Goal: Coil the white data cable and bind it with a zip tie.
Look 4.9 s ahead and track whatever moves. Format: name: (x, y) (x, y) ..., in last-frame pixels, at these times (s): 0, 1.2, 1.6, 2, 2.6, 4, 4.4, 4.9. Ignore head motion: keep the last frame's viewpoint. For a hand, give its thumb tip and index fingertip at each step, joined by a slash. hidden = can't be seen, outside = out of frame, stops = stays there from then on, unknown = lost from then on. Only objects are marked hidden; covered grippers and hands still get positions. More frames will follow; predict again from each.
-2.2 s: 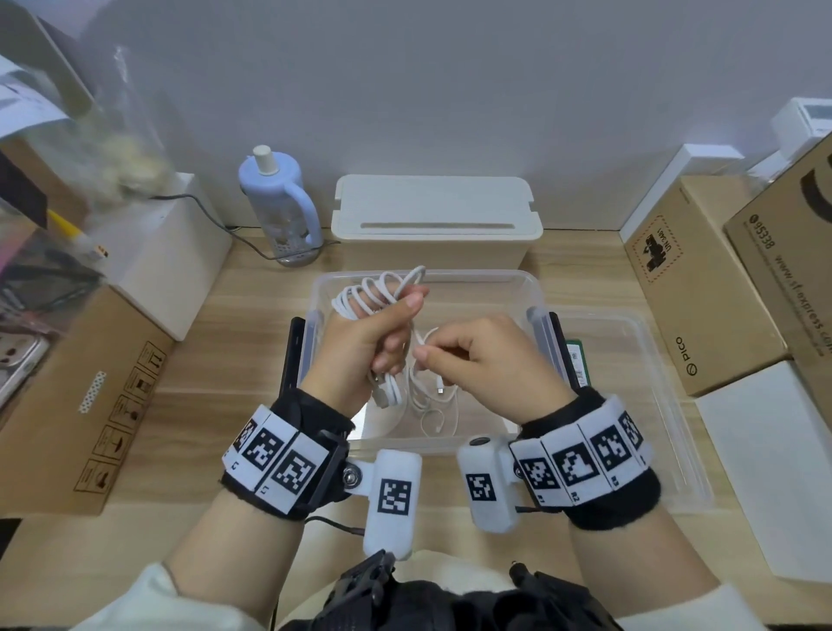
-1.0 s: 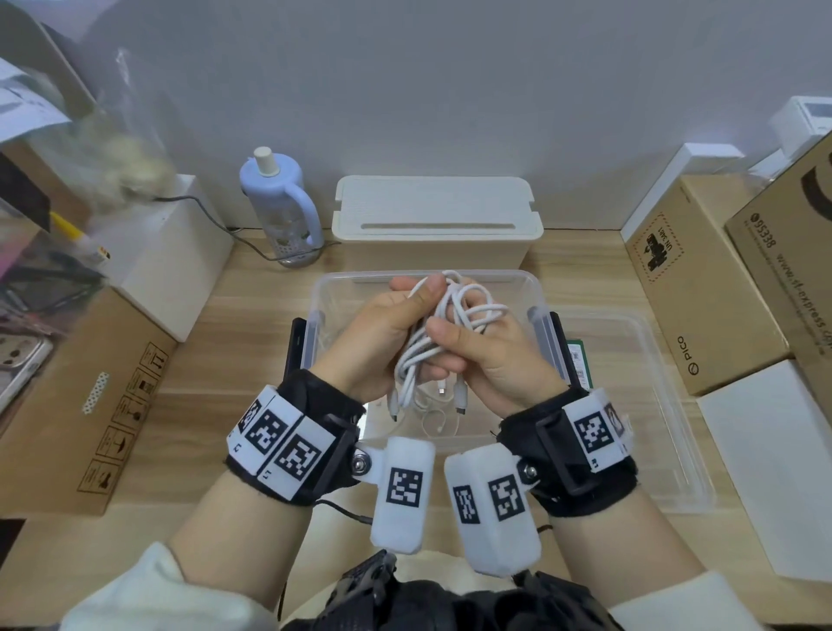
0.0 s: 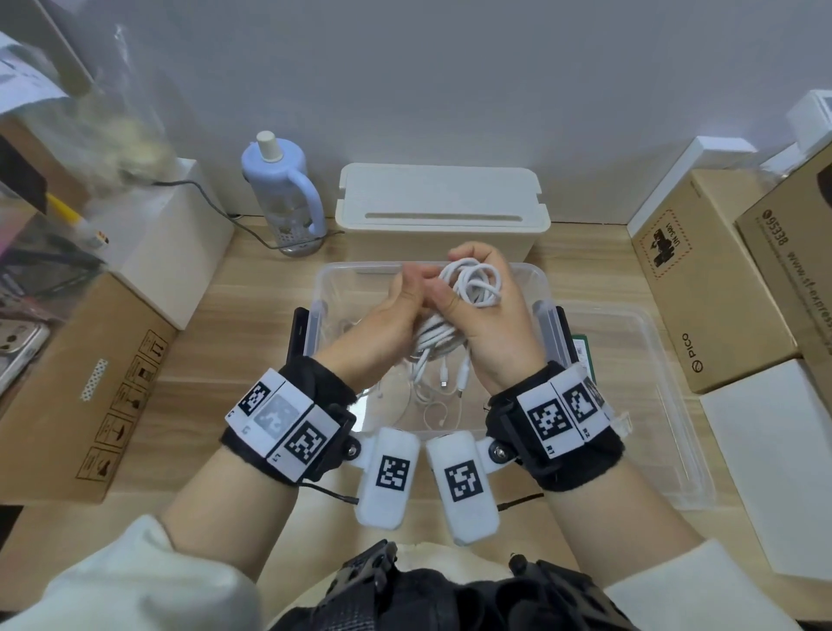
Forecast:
white data cable: (454, 310) (306, 302) (304, 312) (301, 307) (381, 289) (376, 284) (398, 301) (402, 286)
translucent white zip tie: hidden hidden hidden (395, 286) hidden (375, 323) (408, 304) (444, 283)
left hand: (429, 256)/(455, 277) (337, 293)/(329, 303) (334, 301)/(326, 307) (326, 293)/(316, 311) (421, 296)/(414, 313) (402, 306)/(391, 327) (423, 320)/(406, 279) (431, 285)/(440, 271)
right hand: (418, 282)/(448, 264) (359, 359)/(376, 356) (405, 366)/(408, 370) (383, 270)/(388, 260) (420, 295)/(415, 305) (378, 325)/(391, 335) (402, 296)/(399, 304) (438, 266)/(429, 285)

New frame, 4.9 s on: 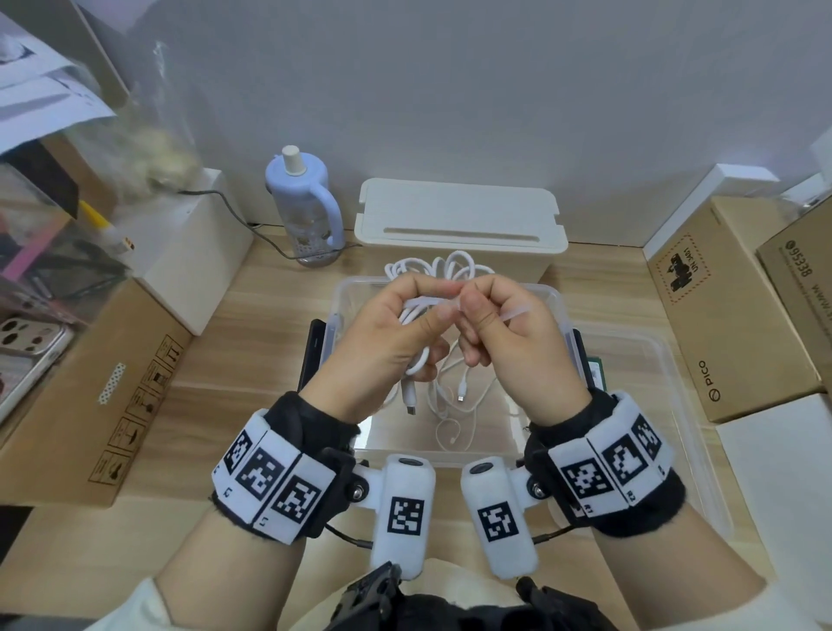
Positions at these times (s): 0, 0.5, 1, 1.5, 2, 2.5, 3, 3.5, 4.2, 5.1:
white data cable: (426, 307) (434, 290) (434, 292) (436, 291) (431, 294) (419, 285) (421, 294) (415, 277) (475, 317) (421, 300)
translucent white zip tie: (468, 306) (453, 290) (454, 296) (455, 295) (457, 299) (442, 293) (448, 299) (455, 281) (422, 331) (382, 276)
left hand: (456, 308)/(464, 293) (430, 285)/(445, 305) (437, 289)/(446, 315) (436, 288)/(446, 316) (454, 304)/(463, 321) (451, 291)/(449, 315) (442, 302)/(381, 222) (427, 288)/(433, 280) (489, 339)/(494, 357) (455, 303)/(441, 328)
right hand: (462, 288)/(452, 307) (491, 276)/(484, 295) (478, 283)/(475, 298) (477, 285)/(474, 300) (456, 298)/(470, 299) (447, 288)/(466, 327) (453, 290)/(475, 341) (455, 268)/(480, 317) (452, 283)/(450, 260) (427, 303)/(427, 271)

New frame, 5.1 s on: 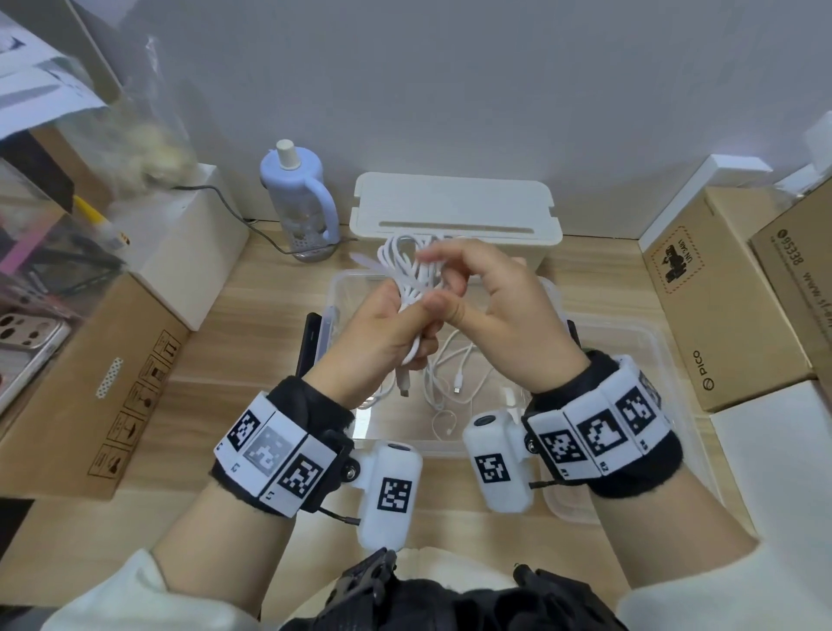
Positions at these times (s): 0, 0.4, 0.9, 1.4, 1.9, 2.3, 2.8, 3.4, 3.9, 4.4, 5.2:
white data cable: (413, 289) (408, 284) (421, 281) (425, 299) (428, 269) (443, 254) (450, 257) (449, 258) (447, 256) (457, 274) (471, 276)
translucent white zip tie: (374, 265) (442, 238) (425, 297) (446, 300) (442, 279) (420, 285) (446, 276) (439, 274) (437, 271) (441, 288) (442, 286)
left hand: (447, 292)/(434, 317) (432, 284)/(436, 281) (423, 298)/(422, 315) (430, 308)/(453, 313) (450, 292)/(445, 260) (447, 285)/(443, 227) (434, 285)/(449, 236) (446, 279)/(442, 236) (437, 279)/(433, 268) (440, 293)/(440, 285) (447, 290)/(438, 284)
right hand: (418, 290)/(418, 260) (439, 268)/(434, 282) (424, 294)/(414, 315) (478, 239)/(464, 258) (448, 266)/(457, 259) (428, 286)/(427, 283) (453, 270)/(451, 264) (453, 277)/(443, 271) (450, 255)/(437, 263) (446, 290)/(439, 265) (458, 291)/(443, 267)

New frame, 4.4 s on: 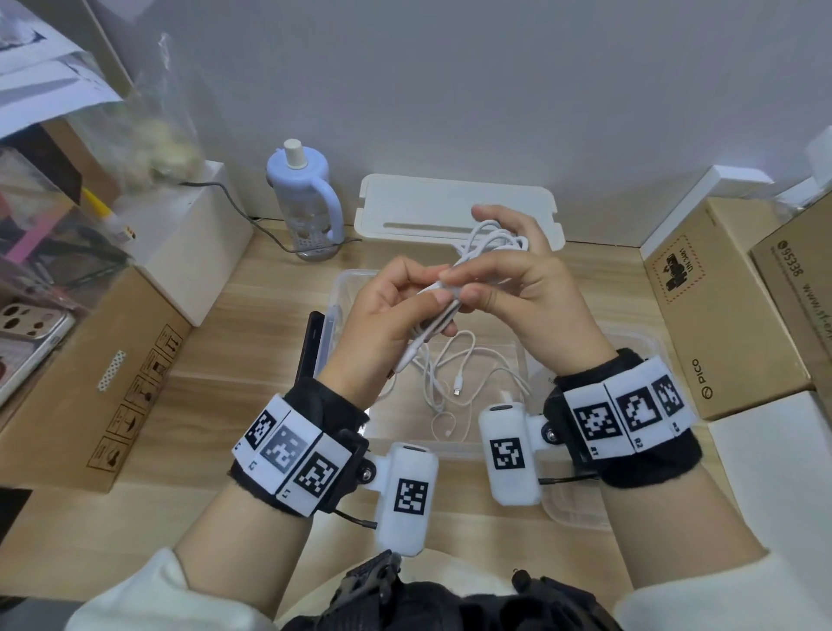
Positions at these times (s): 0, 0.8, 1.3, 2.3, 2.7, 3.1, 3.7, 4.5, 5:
white data cable: (462, 276) (476, 278) (489, 297) (478, 331) (445, 351) (420, 358) (378, 369) stops
translucent white zip tie: (446, 289) (446, 287) (448, 306) hidden hidden hidden hidden hidden hidden
white data cable: (455, 371) (455, 371) (455, 371) (421, 359) (421, 317) (440, 287) (433, 319) (457, 336) (450, 351)
left hand: (444, 294)/(444, 286) (451, 292)/(442, 285) (446, 302)/(441, 299) (414, 348)/(391, 354) (425, 289)/(431, 307) (443, 242)/(446, 259) (427, 256)/(440, 255) (438, 274)/(453, 284) (442, 263)/(449, 300)
right hand: (450, 291)/(445, 266) (462, 292)/(448, 269) (448, 306)/(463, 298) (455, 341)/(463, 342) (437, 386)/(429, 369) (415, 407)/(414, 399) (439, 319)/(451, 309) (467, 268)/(458, 283) (474, 266)/(488, 251)

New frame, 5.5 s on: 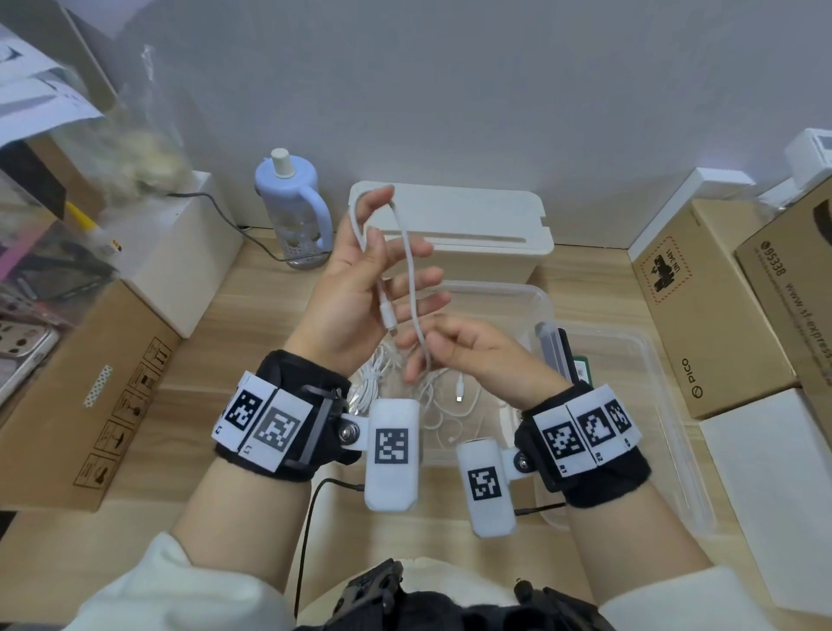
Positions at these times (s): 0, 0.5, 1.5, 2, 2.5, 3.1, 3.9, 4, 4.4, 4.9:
white data cable: (419, 332) (442, 350) (437, 335) (419, 323) (378, 304) (435, 341) (400, 306) (400, 307) (366, 293) (361, 324)
left hand: (386, 223)/(401, 196) (458, 366)/(441, 285) (432, 296)/(454, 322) (419, 279)/(426, 297) (328, 230)/(338, 243) (454, 303)/(457, 344) (424, 275)/(423, 313) (428, 281)/(423, 318) (362, 236)/(379, 262) (342, 242)/(356, 269)
right hand: (423, 335)/(400, 346) (451, 327)/(436, 299) (445, 290)/(439, 309) (423, 300)/(427, 315) (413, 350)/(425, 327) (438, 306)/(458, 280) (421, 304)/(428, 341) (422, 305)/(429, 342) (420, 369)/(418, 376) (435, 319)/(425, 351)

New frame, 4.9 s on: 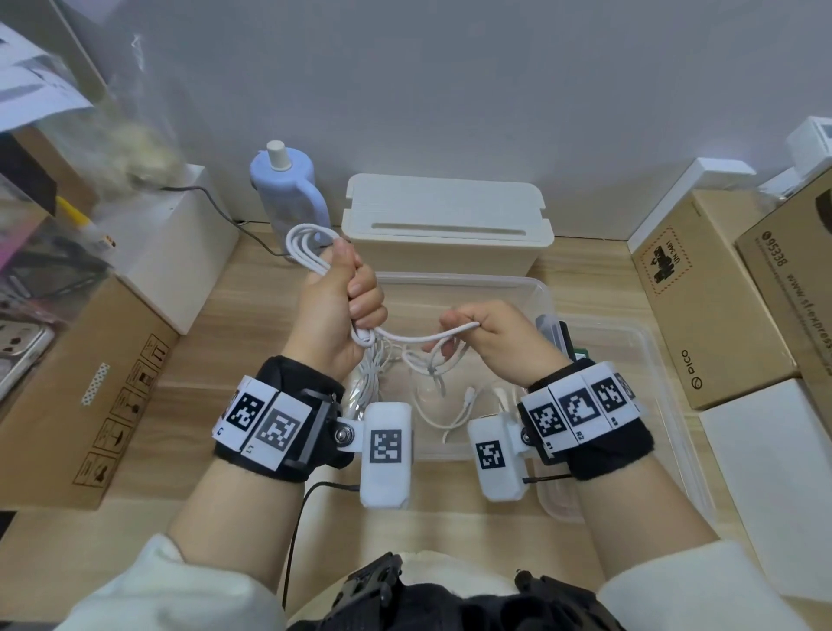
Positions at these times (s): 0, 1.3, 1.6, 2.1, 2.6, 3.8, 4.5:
white data cable: (361, 319) (434, 340) (377, 285) (384, 290) (328, 276) (391, 300) (390, 310)
left hand: (341, 236)/(356, 263) (480, 348)/(467, 377) (404, 264)/(416, 284) (415, 256)/(426, 293) (308, 219)/(340, 245) (409, 264)/(410, 320) (411, 268)/(425, 314)
right hand: (436, 313)/(426, 345) (422, 301)/(458, 282) (461, 294)/(466, 311) (429, 292)/(446, 334) (390, 370)/(408, 418) (458, 291)/(451, 314) (424, 299)/(427, 333)

